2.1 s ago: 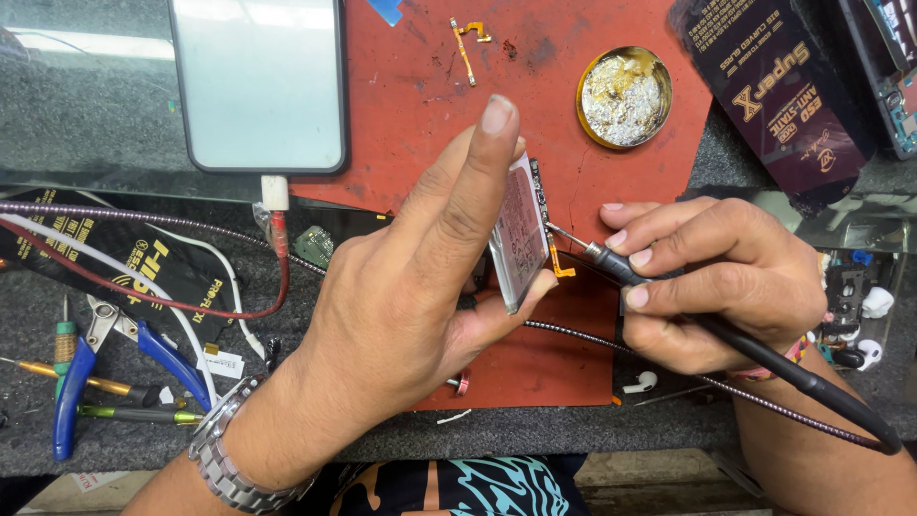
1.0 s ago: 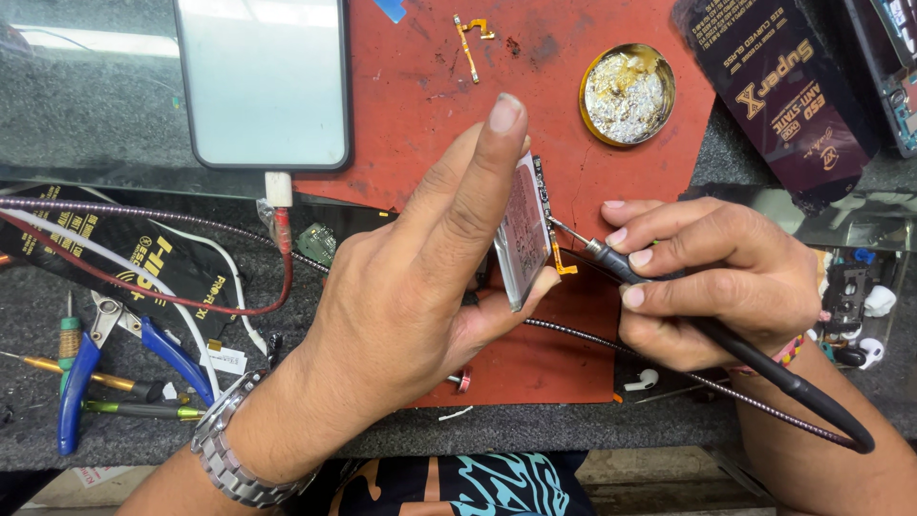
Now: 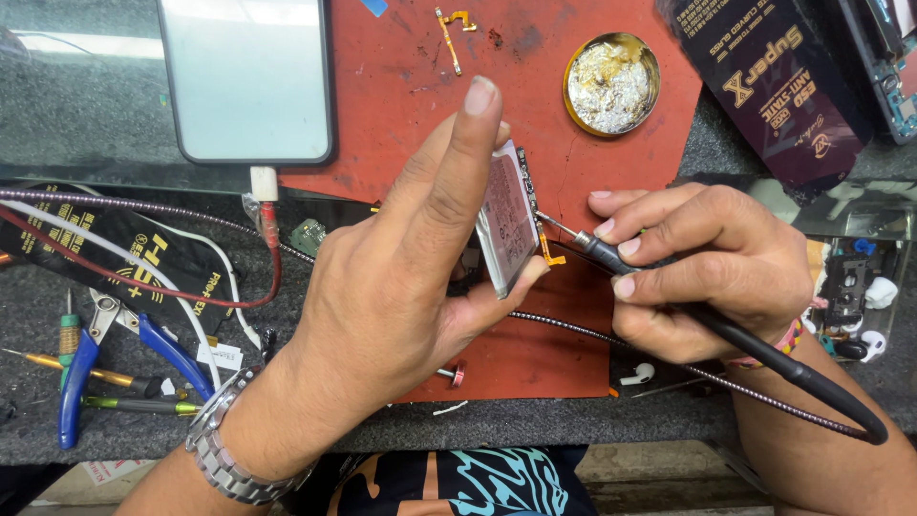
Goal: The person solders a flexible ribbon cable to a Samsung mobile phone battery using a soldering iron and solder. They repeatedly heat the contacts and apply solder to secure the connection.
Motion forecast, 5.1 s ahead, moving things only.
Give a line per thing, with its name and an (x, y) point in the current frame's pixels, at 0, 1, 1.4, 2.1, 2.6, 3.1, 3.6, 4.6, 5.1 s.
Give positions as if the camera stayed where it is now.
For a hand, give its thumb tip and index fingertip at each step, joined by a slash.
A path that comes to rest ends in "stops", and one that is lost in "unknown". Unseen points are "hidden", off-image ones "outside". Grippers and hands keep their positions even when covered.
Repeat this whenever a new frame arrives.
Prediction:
left hand: (538, 276)/(474, 83) (537, 276)/(494, 84) (539, 275)/(496, 83) (538, 276)/(491, 89) (536, 276)/(491, 87) (537, 273)/(489, 87) (527, 283)/(493, 84) (529, 274)/(437, 97) (532, 274)/(480, 95)

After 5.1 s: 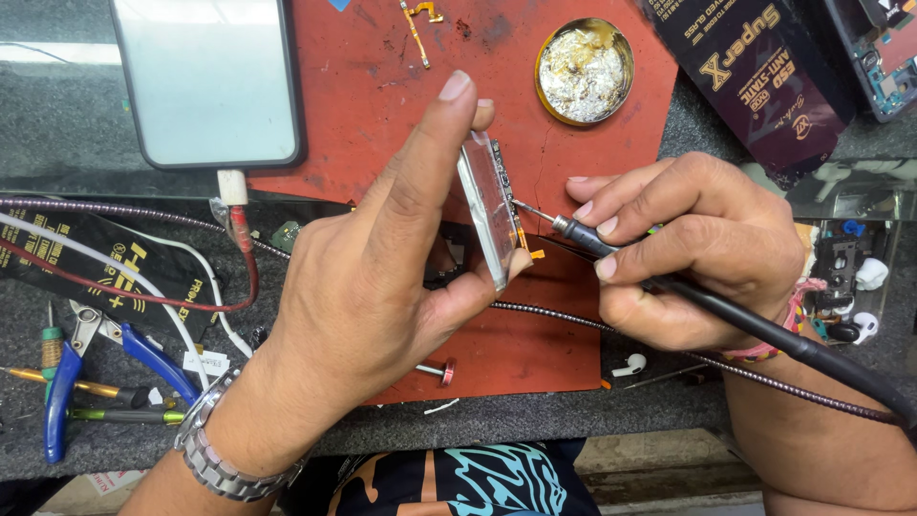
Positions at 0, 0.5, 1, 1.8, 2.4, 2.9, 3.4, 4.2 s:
black corded soldering iron: (666, 280) (676, 273) (699, 194) (720, 160) (730, 135) (730, 130) (752, 129) (752, 131)
right hand: (595, 276)/(612, 264) (610, 275)/(624, 262) (631, 155)/(665, 146) (649, 122)/(675, 108) (664, 100)/(678, 90) (660, 99)/(674, 89) (677, 93)/(687, 87) (679, 93)/(685, 92)

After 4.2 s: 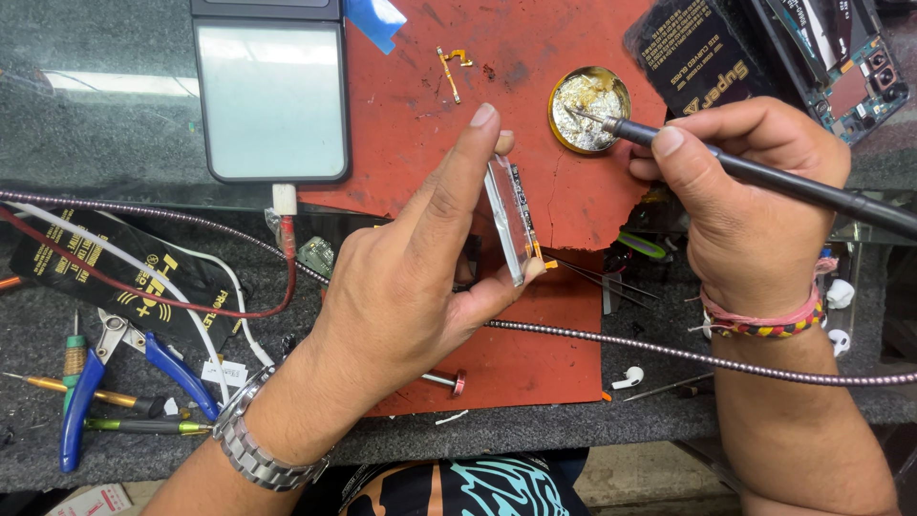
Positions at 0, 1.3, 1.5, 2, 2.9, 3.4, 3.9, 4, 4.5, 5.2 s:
black corded soldering iron: (729, 163) (686, 267) (686, 268) (688, 269) (686, 269) (686, 267) (689, 264) (690, 265) stops
right hand: (667, 130)/(672, 130) (631, 278)/(640, 255) (633, 280)/(642, 261) (632, 276)/(642, 256) (626, 279)/(639, 253) (631, 275)/(642, 254) (633, 275)/(644, 255) (635, 277)/(645, 257) (628, 280)/(639, 256) (630, 284)/(638, 260)

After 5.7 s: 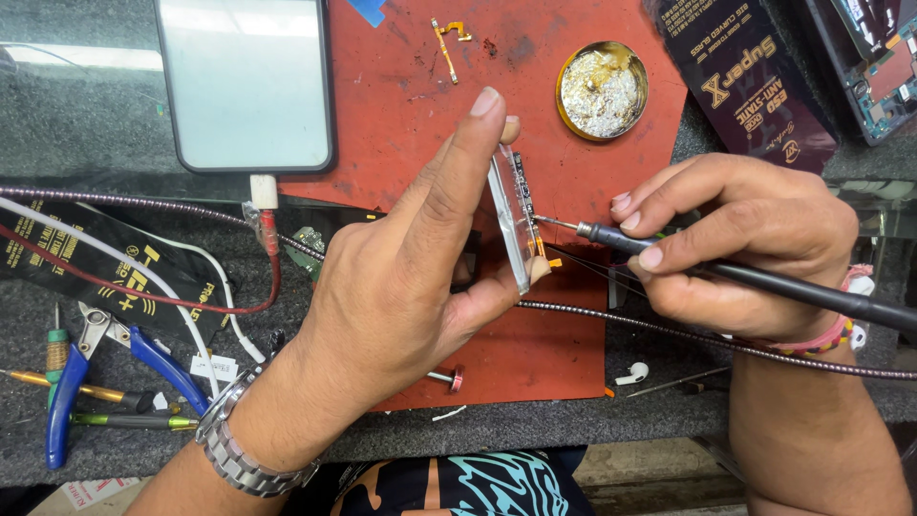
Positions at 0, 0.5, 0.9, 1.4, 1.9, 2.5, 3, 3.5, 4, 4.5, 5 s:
silver phone battery with orange ribbon cable: (513, 219) (512, 218) (508, 219) (500, 215) (498, 213) (507, 283) (566, 374) (566, 390) (563, 390) (553, 375) (538, 357)
black corded soldering iron: (702, 265) (705, 264) (720, 253) (717, 249) (710, 249) (749, 211) (712, 311) (717, 313) (713, 308) (707, 300) (704, 297)
left hand: (533, 273)/(476, 98) (532, 278)/(477, 95) (528, 274)/(469, 93) (529, 275)/(455, 97) (528, 271)/(445, 103) (553, 342)/(477, 200) (545, 420)/(513, 373) (524, 428)/(530, 388) (547, 426)/(506, 376) (563, 411)/(532, 336) (566, 425)/(516, 282)
right hand: (644, 275)/(656, 255) (651, 275)/(663, 257) (664, 254)/(680, 243) (657, 247)/(675, 240) (653, 247)/(671, 241) (754, 246)/(743, 209) (638, 369)/(688, 331) (639, 369)/(695, 336) (642, 366)/(701, 339) (638, 353)/(696, 328) (639, 351)/(695, 327)

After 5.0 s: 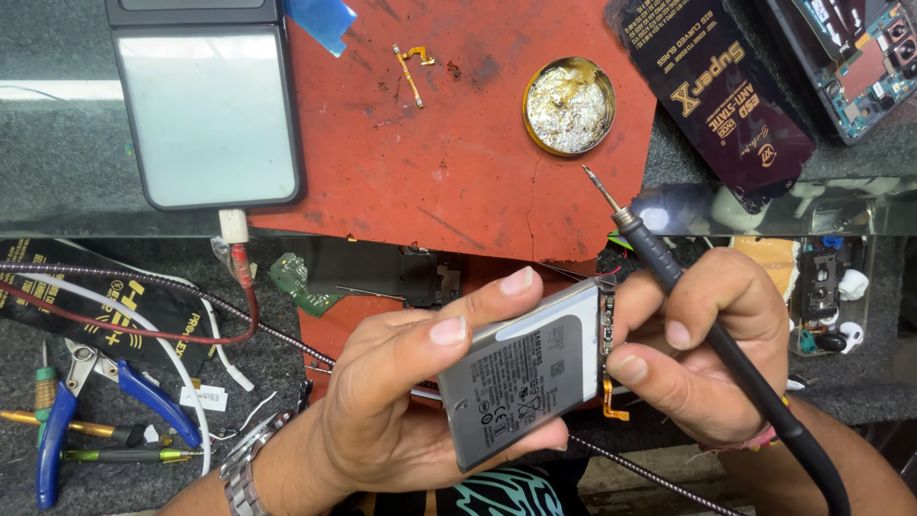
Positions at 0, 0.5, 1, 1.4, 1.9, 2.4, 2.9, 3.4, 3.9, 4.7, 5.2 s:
silver phone battery with orange ribbon cable: (523, 376) (524, 370) (536, 379) (535, 376) (508, 296) (509, 224) (515, 218) (497, 231) (484, 245) stops
black corded soldering iron: (691, 305) (686, 305) (696, 300) (696, 298) (733, 273) (748, 211) (761, 153) (774, 98) (796, 177) (703, 190) (725, 180)
left hand: (553, 445)/(484, 310) (552, 448)/(478, 315) (558, 446)/(482, 332) (558, 443)/(486, 330) (543, 367)/(464, 204) (544, 299)/(467, 135) (548, 287)/(468, 132) (533, 300)/(448, 146) (509, 312)/(440, 138) (507, 309)/(438, 134) (511, 309)/(431, 133)
right hand: (628, 363)/(684, 336) (634, 363)/(686, 336) (640, 353)/(691, 325) (637, 349)/(690, 324) (699, 303)/(699, 271) (733, 203)/(706, 165) (719, 162)/(714, 136) (756, 140)/(762, 124) (749, 149)/(787, 146) (655, 167)/(684, 152) (681, 166)/(707, 145)

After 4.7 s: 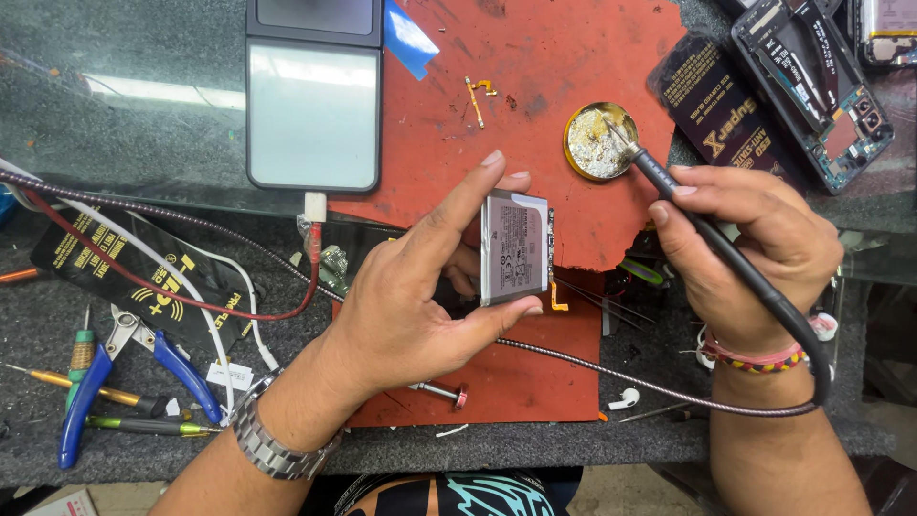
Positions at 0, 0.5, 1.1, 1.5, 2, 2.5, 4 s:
silver phone battery with orange ribbon cable: (516, 248) (515, 246) (521, 255) (525, 260) (525, 259) (526, 258) (535, 255)
black corded soldering iron: (701, 225) (720, 217) (681, 296) (680, 299) (682, 294) (681, 295) (688, 286)
left hand: (527, 313)/(490, 151) (531, 313)/(485, 150) (539, 318)/(500, 148) (544, 320)/(504, 157) (544, 323)/(506, 158) (546, 322)/(505, 157) (559, 316)/(507, 162)
right hand: (661, 203)/(686, 191) (684, 203)/(706, 187) (639, 302)/(659, 288) (634, 299)/(656, 289) (637, 292)/(661, 284) (637, 293)/(662, 286) (651, 275)/(674, 258)

